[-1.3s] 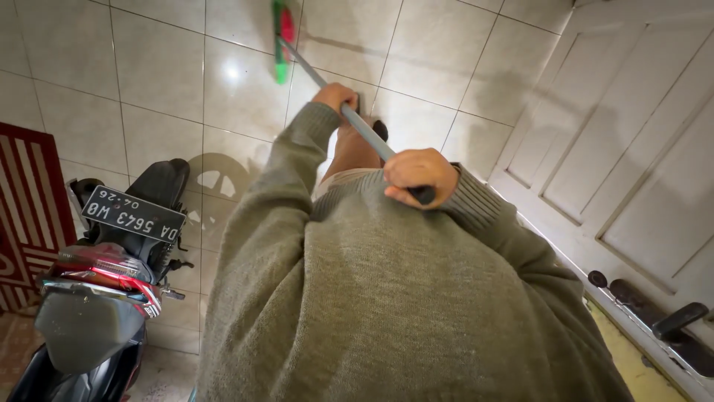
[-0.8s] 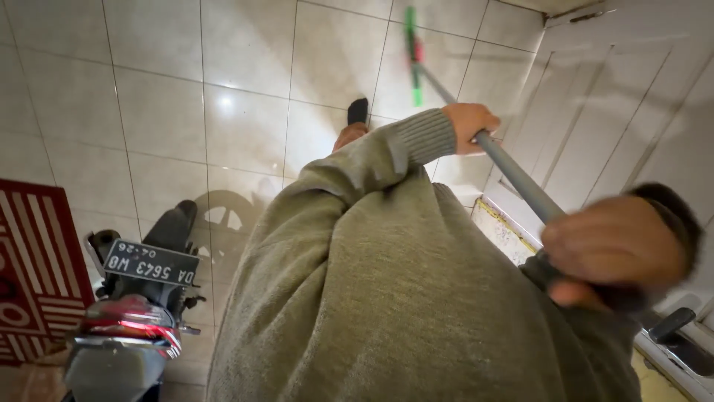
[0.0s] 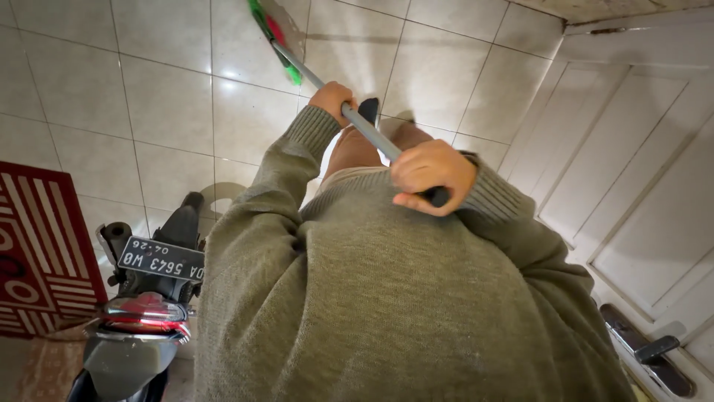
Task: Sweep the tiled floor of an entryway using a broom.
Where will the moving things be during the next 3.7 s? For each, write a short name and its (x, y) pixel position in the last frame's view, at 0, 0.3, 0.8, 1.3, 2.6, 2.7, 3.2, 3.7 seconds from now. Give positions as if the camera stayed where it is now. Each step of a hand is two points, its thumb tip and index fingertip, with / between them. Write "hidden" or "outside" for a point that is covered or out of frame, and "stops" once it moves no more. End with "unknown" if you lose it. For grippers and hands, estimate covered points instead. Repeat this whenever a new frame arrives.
broom with gray handle and green-red head: (322, 86) (445, 95) (490, 85) (373, 42) (230, 56) (218, 54) (312, 66) (187, 59)
left hand: (356, 120)/(354, 110) (465, 152)/(473, 138) (483, 116)/(485, 110) (399, 65)/(386, 71) (304, 53)/(292, 58) (292, 51)/(280, 54) (381, 46)/(371, 55) (268, 32)/(267, 39)
right hand: (400, 202)/(415, 203) (559, 262)/(610, 263) (520, 187)/(540, 189) (481, 121)/(478, 123) (285, 118)/(309, 110) (275, 105)/(297, 105) (248, 109)/(251, 107) (204, 97)/(239, 88)

